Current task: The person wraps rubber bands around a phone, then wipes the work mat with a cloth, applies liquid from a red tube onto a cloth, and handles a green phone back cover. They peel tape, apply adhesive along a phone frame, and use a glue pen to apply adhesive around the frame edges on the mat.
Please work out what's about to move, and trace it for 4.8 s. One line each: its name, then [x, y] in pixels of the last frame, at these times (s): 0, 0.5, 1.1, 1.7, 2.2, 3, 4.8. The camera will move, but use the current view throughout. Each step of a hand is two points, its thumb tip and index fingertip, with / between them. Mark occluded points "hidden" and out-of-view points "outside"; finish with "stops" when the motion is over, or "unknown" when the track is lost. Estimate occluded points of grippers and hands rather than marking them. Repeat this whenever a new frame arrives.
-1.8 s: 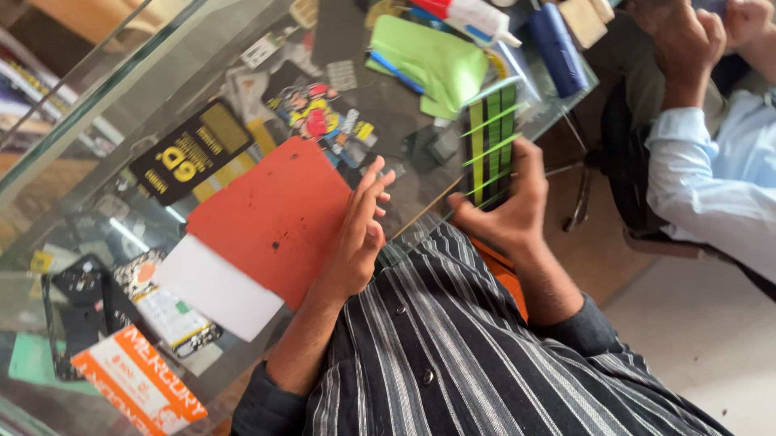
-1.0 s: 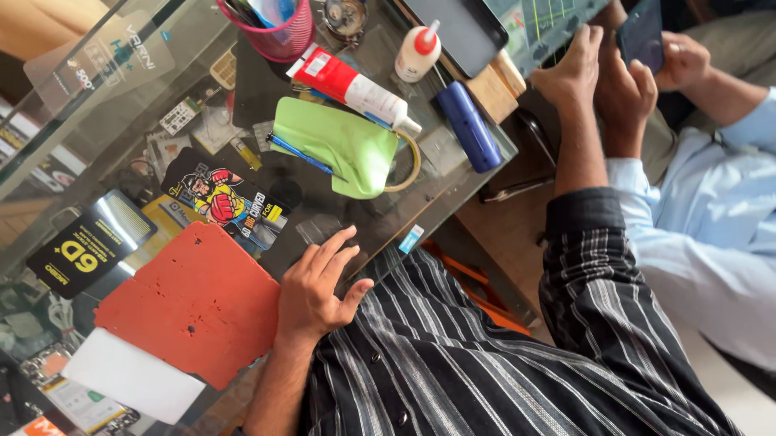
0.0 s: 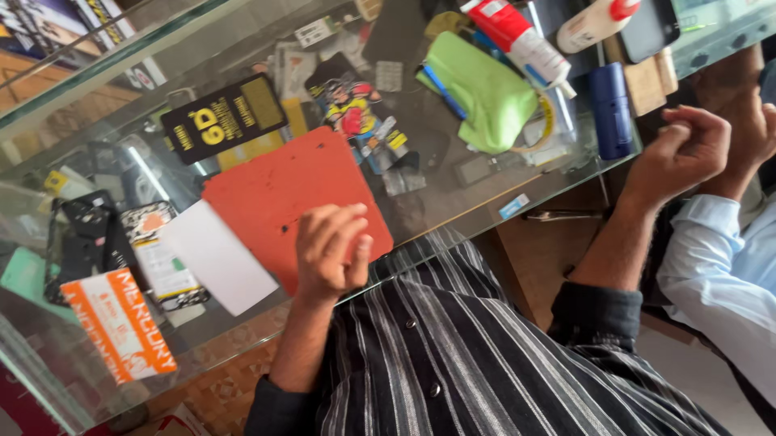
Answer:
light green cloth: [481, 91] [481, 91] [454, 66] [477, 86] [346, 176] [295, 234] [295, 234]
red and white glue tube: [519, 40] [519, 40] [519, 40] [499, 35] [292, 172] [301, 207] [301, 207]
black and yellow 6D card: [224, 119] [224, 119] [224, 119] [224, 119] [224, 119] [224, 116] [206, 211]
left hand: [366, 234]/[359, 223] [298, 234]/[282, 221] [399, 202]/[371, 161] [397, 186]/[374, 144] [304, 138]/[306, 119] [278, 133]/[229, 103] [215, 209]/[196, 187]
right hand: [686, 103]/[685, 83] [559, 60]/[577, 19] [445, 86]/[452, 62] [502, 69]/[512, 20] [357, 191]/[340, 163] [377, 144]/[403, 106] unknown

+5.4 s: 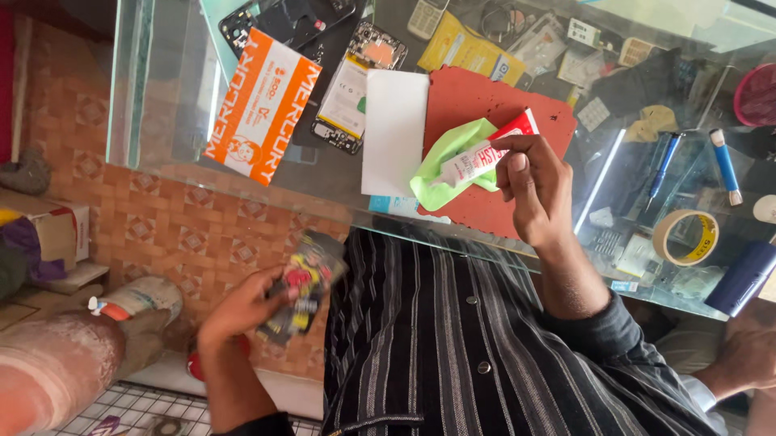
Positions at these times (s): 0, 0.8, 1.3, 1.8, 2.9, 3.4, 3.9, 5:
light green cloth: [453, 160] [453, 160] [453, 160] [480, 159] [513, 162] [509, 159] [508, 161] [566, 81]
red and white glue tube: [485, 154] [493, 146] [522, 146] [500, 152] [540, 170] [543, 171] [545, 172] [564, 169]
white rectangular sheet: [395, 133] [395, 133] [464, 134] hidden hidden hidden hidden hidden
light blue handled brush: [725, 167] [725, 167] [725, 167] [725, 167] [725, 167] [725, 167] [731, 171] [650, 80]
thin blue screwdriver: [663, 167] [663, 167] [663, 167] [663, 167] [663, 167] [663, 167] [663, 167] [636, 101]
left hand: [310, 285]/[316, 261] [363, 241]/[344, 239] [412, 180]/[423, 164] [465, 185]/[468, 136] [519, 200]/[551, 163] [515, 196]/[550, 161] [519, 194]/[552, 160] [654, 42]/outside
right hand: [518, 153]/[498, 146] [458, 177]/[463, 141] [456, 189]/[468, 138] unknown

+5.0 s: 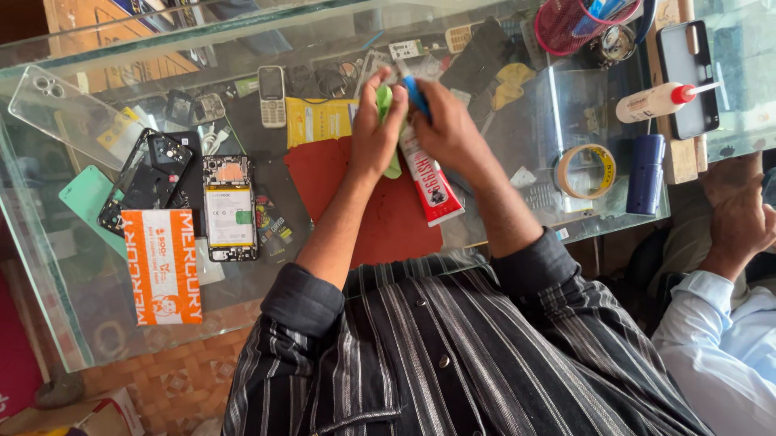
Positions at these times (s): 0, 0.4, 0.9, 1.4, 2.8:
light green cloth: [386, 109] [382, 112] [385, 150] [394, 135] [448, 131]
red and white glue tube: [427, 177] [427, 177] [427, 177] [482, 125] [457, 130]
light blue handled brush: [415, 93] [389, 99] [420, 104] [485, 144] [616, 91]
thin blue screwdriver: [423, 109] [408, 121] [430, 118] hidden [606, 95]
roll of tape with yellow core: [586, 171] [586, 171] [586, 171] [586, 171] [563, 89]
left hand: [421, 51]/[396, 15] [420, 41]/[395, 16] [375, 41]/[379, 14] [411, 114]/[388, 43] [482, 141]/[481, 123]
right hand: [386, 81]/[378, 33] [370, 88]/[363, 61] [392, 86]/[391, 59] [435, 129]/[477, 112] [558, 78]/[550, 82]

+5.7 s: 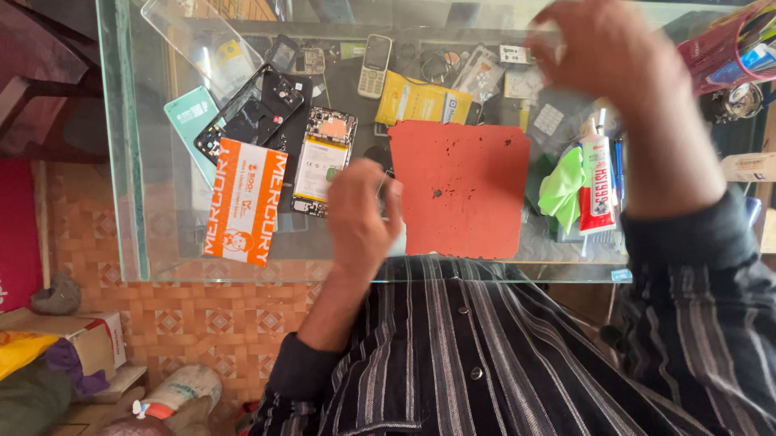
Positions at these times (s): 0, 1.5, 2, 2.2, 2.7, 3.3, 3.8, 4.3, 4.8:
phone frame with battery: [324, 161] [300, 135] [284, 150] [308, 157] [439, 175] [437, 175] [453, 161] stops
orange and white Mercury sleeve: [245, 201] [245, 201] [245, 201] [245, 201] [245, 201] [250, 191] [315, 210] [371, 200] [347, 192]
mint green phone display panel: hidden hidden hidden hidden hidden hidden [323, 193] [438, 192] [490, 147]
left hand: [402, 171]/[384, 161] [298, 155]/[284, 145] [276, 153]/[273, 153] [297, 164]/[299, 163] [439, 185]/[418, 168] [278, 216]/[208, 180] [320, 226]/[277, 187] [380, 230]/[372, 173] [347, 230]/[318, 165]
right hand: [508, 39]/[529, 10] [534, 150]/[529, 126] [534, 149]/[528, 125] [533, 148]/[528, 125] [483, 182]/[481, 155] [451, 198]/[446, 161] [457, 195]/[454, 179] [456, 188]/[458, 188] [548, 140]/[537, 140]

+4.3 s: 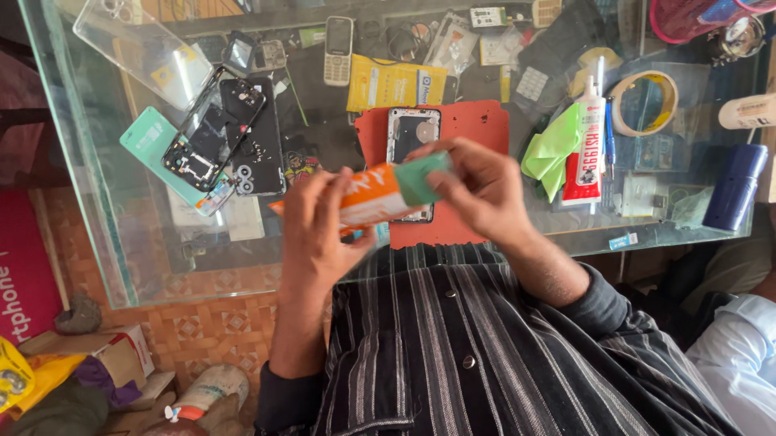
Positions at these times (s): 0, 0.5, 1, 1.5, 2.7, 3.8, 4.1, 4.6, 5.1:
orange and white Mercury sleeve: [346, 201] [321, 194] [307, 200] stops
mint green phone display panel: [418, 180] [469, 126] [449, 147] [443, 149] [435, 228] [445, 229] [445, 230] [447, 230] [454, 236]
left hand: [366, 226]/[345, 171] [333, 229]/[291, 167] [412, 189]/[376, 137] [400, 176]/[370, 133] [430, 172]/[429, 164] [450, 168]/[456, 153] [445, 160]/[457, 157] [421, 152]/[452, 162] [446, 172]/[466, 168]
right hand: [435, 175]/[438, 175] [530, 111]/[518, 112] [506, 131]/[502, 139] [497, 139]/[493, 131] [465, 189]/[476, 174] [466, 170]/[487, 126] [466, 171]/[484, 129] [542, 151]/[546, 118] [476, 192]/[474, 186]

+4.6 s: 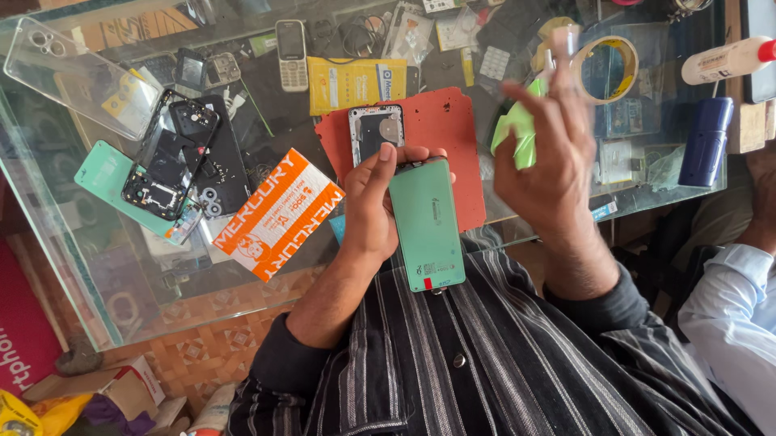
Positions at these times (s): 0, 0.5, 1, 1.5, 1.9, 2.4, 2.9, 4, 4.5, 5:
light green cloth: [515, 128] [515, 128] [515, 128] [515, 128] [515, 128] [515, 128] [571, 72] stops
red and white glue tube: [555, 123] [555, 123] [555, 123] [555, 123] [555, 123] [555, 123] [600, 60] [615, 76] stops
roll of tape with yellow core: [605, 70] [605, 70] [605, 70] [605, 70] [605, 70] [605, 70] [656, 58] [664, 64] stops
mint green phone display panel: [426, 225] [432, 230] [435, 236] [434, 237] [438, 237] [444, 206] [429, 174] [438, 150] stops
left hand: [388, 150]/[422, 156] [417, 167]/[437, 160] [424, 178]/[437, 163] [425, 183]/[425, 158] [423, 192]/[413, 156] [429, 226]/[426, 198] [420, 192]/[419, 180] [431, 173]/[419, 153] stops
right hand: [510, 133]/[508, 99] [449, 183]/[445, 177] [448, 192]/[447, 186] [456, 212]/[447, 200] [450, 188]/[433, 161] [476, 148]/[466, 144] [558, 97]/[536, 64] [437, 211]/[448, 202] [441, 220]/[451, 204] [439, 220]/[453, 202]

